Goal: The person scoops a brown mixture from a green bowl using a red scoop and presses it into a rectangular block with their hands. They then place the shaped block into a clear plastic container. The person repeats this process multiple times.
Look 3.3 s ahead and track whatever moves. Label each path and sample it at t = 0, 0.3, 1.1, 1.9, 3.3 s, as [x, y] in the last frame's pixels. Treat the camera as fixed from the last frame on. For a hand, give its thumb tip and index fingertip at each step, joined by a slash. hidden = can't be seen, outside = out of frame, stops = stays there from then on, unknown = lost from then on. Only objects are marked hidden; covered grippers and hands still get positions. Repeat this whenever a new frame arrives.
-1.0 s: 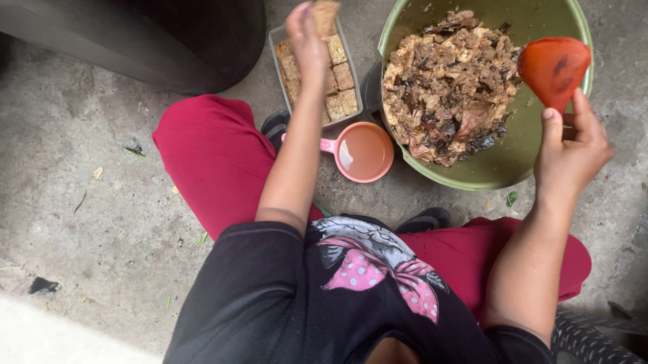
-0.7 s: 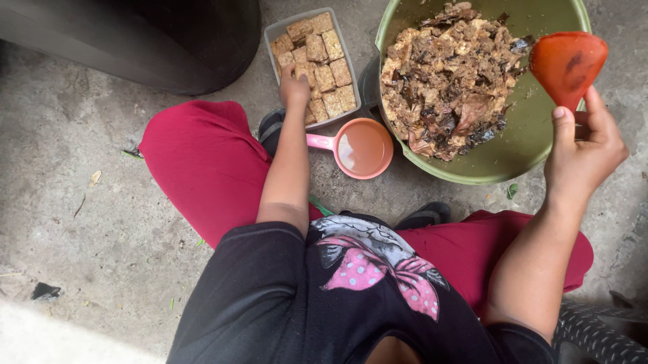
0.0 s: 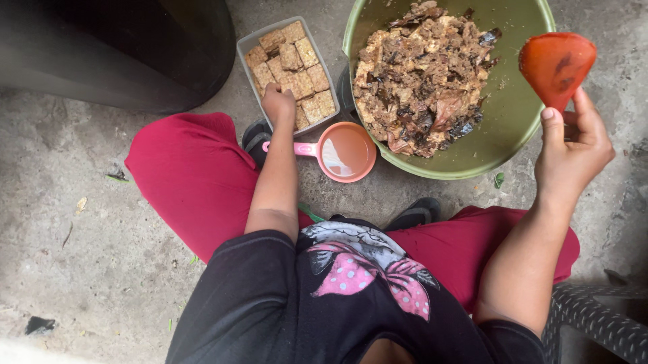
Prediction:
red scoop: [557, 67] [561, 67] [587, 87] [521, 73] [453, 70]
left hand: [288, 84]/[278, 84] [284, 47]/[263, 35] [431, 75]/[432, 67] [424, 50]/[414, 27] [402, 56]/[425, 23]
right hand: [549, 113]/[576, 87] [550, 115]/[574, 92] [569, 130]/[601, 109] [519, 118]/[544, 95] [464, 112]/[481, 86]

